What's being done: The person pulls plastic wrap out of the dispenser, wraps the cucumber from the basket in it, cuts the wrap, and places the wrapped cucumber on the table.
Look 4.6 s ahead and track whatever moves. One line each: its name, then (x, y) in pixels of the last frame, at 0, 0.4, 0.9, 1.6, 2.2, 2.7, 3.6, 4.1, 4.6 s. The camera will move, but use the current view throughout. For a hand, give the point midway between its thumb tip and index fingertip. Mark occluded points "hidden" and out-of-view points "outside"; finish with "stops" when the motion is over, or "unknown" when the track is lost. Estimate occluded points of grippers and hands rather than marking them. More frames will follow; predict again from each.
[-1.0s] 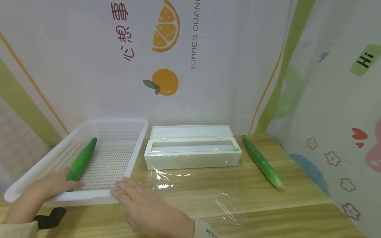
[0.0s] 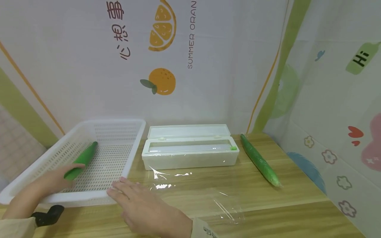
green cucumber: (76, 159) (76, 156) (62, 151) (139, 149) (195, 192) (194, 198) stops
clear plastic wrap sheet: (194, 195) (194, 195) (194, 195) (194, 195) (194, 195) (194, 195) (194, 195) (194, 195) (195, 186)
right hand: (112, 202) (112, 201) (115, 202) (192, 155) (228, 193) (226, 197) (223, 194) (224, 199) (224, 220)

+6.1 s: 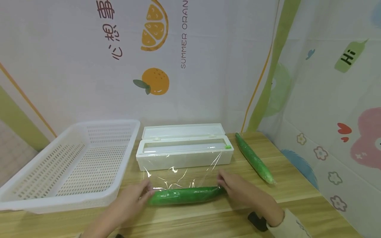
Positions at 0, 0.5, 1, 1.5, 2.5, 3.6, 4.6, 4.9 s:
left hand: (151, 194) (151, 192) (154, 192) (155, 192) (158, 201) (158, 200) (159, 195) (157, 194)
right hand: (214, 184) (215, 186) (215, 182) (214, 181) (218, 183) (214, 193) (211, 189) (210, 187)

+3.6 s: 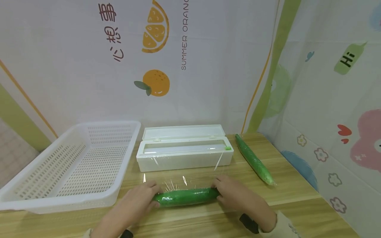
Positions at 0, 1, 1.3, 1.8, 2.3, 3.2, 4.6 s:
green cucumber: (186, 197) (185, 192) (184, 190) (185, 186) (185, 184) (186, 176) (190, 182)
clear plastic wrap sheet: (186, 184) (184, 180) (185, 178) (185, 176) (185, 175) (186, 169) (173, 168)
left hand: (158, 201) (159, 195) (157, 194) (157, 189) (156, 190) (158, 180) (198, 165)
right hand: (214, 194) (211, 190) (210, 188) (209, 185) (209, 183) (209, 176) (222, 159)

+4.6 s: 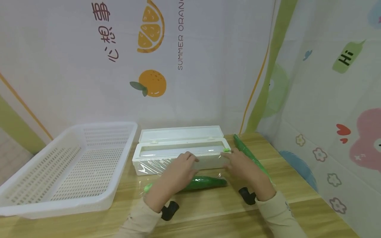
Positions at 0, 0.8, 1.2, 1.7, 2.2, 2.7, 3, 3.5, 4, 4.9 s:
left hand: (196, 166) (224, 157) (223, 157) (219, 156) (204, 156) (187, 159) (183, 160) (180, 163) (166, 161) (136, 163)

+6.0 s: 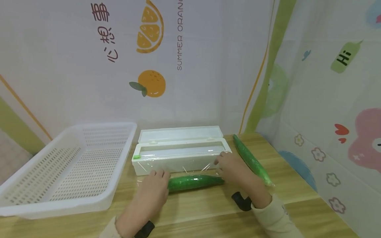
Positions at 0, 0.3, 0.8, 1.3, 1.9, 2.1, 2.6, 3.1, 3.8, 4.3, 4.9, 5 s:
green cucumber: (186, 182) (185, 182) (184, 183) (185, 187) (183, 190) (183, 191) (183, 193) (183, 189) (184, 185) (184, 182) stops
clear plastic wrap sheet: (186, 174) (185, 174) (184, 177) (184, 181) (183, 183) (183, 184) (182, 189) (182, 186) (183, 183) stops
left hand: (163, 185) (165, 186) (166, 186) (164, 193) (164, 192) (163, 191) (161, 192) (160, 188) (159, 183) stops

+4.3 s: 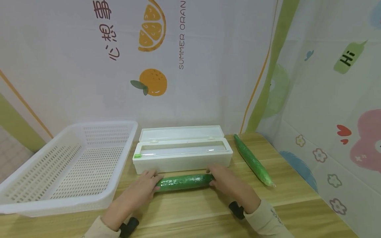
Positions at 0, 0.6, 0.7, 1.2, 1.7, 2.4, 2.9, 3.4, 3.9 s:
green cucumber: (185, 182) (185, 180) (185, 181) (185, 170) (185, 172) (189, 169) (186, 166) (218, 130) (239, 149)
clear plastic wrap sheet: (185, 181) (185, 180) (185, 180) (185, 170) (185, 172) (189, 169) (186, 166) (218, 130) (239, 149)
left hand: (159, 183) (157, 182) (157, 182) (153, 171) (146, 166) (149, 159) (145, 161) (152, 161) (160, 173)
right hand: (206, 179) (206, 179) (206, 179) (208, 166) (209, 170) (213, 179) (218, 175) (230, 148) (244, 159)

